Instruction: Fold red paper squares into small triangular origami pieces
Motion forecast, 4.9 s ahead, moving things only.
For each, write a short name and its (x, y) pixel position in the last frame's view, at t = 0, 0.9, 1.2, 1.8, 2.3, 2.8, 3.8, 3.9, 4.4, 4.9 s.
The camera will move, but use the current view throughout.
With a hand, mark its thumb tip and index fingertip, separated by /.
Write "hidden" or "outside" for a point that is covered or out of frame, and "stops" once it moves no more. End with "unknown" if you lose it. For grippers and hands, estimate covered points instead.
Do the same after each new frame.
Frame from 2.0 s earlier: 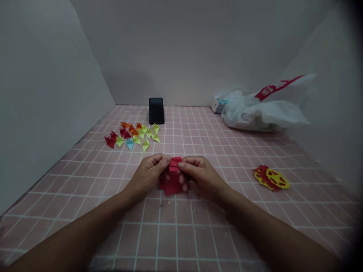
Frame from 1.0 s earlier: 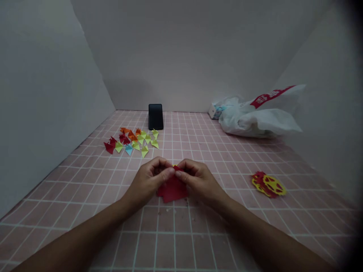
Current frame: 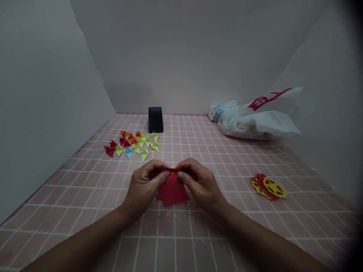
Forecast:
right hand: (178, 173)/(176, 173) (182, 173)/(175, 175) (178, 172)/(176, 162) (175, 173)/(178, 177) (177, 172)/(179, 178) (177, 171)/(178, 177) (179, 168)/(180, 176) (179, 167)/(181, 175) (176, 171)/(178, 179) (175, 174)/(176, 180)

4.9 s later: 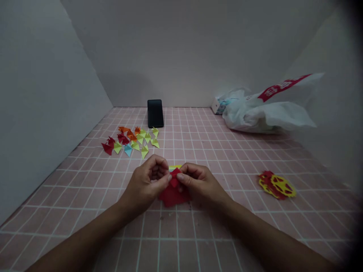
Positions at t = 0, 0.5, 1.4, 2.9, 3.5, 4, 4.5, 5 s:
left hand: (171, 175)/(167, 173) (173, 171)/(168, 182) (176, 176)/(171, 187) (177, 180)/(179, 180) (175, 175)/(173, 178) (172, 174)/(177, 172) (174, 173)/(172, 175) (175, 178)/(174, 175)
right hand: (177, 175)/(178, 181) (180, 167)/(181, 178) (169, 182)/(173, 191) (181, 171)/(186, 182) (181, 170)/(183, 183) (180, 174)/(186, 182) (176, 174)/(181, 179) (177, 178)/(179, 175)

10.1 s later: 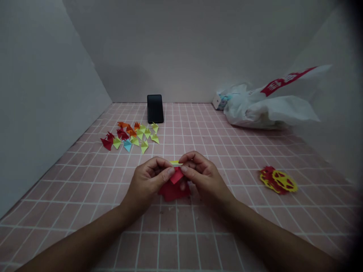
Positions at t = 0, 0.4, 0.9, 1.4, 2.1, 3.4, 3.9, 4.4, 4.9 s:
right hand: (179, 167)/(180, 165) (178, 168)/(181, 177) (176, 174)/(177, 175) (178, 171)/(181, 178) (181, 170)/(182, 171) (180, 171)/(178, 171) (178, 173)/(179, 174) (176, 173)/(177, 174) (181, 164)/(180, 168)

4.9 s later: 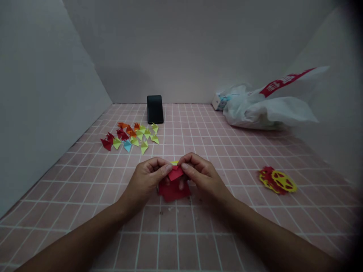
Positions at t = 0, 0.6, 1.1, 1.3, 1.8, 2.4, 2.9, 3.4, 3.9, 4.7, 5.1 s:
left hand: (175, 165)/(171, 172) (173, 166)/(171, 166) (173, 166)/(169, 167) (174, 169)/(171, 169) (173, 169)/(171, 165) (172, 167)/(170, 165) (174, 168)/(170, 168) (175, 174)/(173, 170) (176, 173)/(170, 174) (177, 171)/(172, 176) (175, 168)/(168, 175)
right hand: (180, 164)/(180, 168) (178, 168)/(177, 170) (174, 177)/(174, 168) (175, 172)/(177, 173) (177, 173)/(175, 169) (175, 173)/(172, 170) (182, 172)/(177, 173) (176, 174)/(177, 175) (176, 173)/(175, 174) (176, 172)/(179, 181) (179, 170)/(182, 178)

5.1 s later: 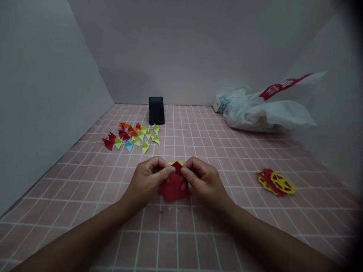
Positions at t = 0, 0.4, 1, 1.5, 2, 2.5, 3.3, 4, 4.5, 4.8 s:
small folded red origami paper: (176, 168) (175, 168) (174, 170) (173, 174) stops
left hand: (176, 168)/(169, 174) (175, 167)/(170, 166) (170, 163)/(173, 160) (173, 173)/(171, 163) (174, 173)/(172, 161) (172, 169)/(171, 161) (175, 169)/(171, 163) stops

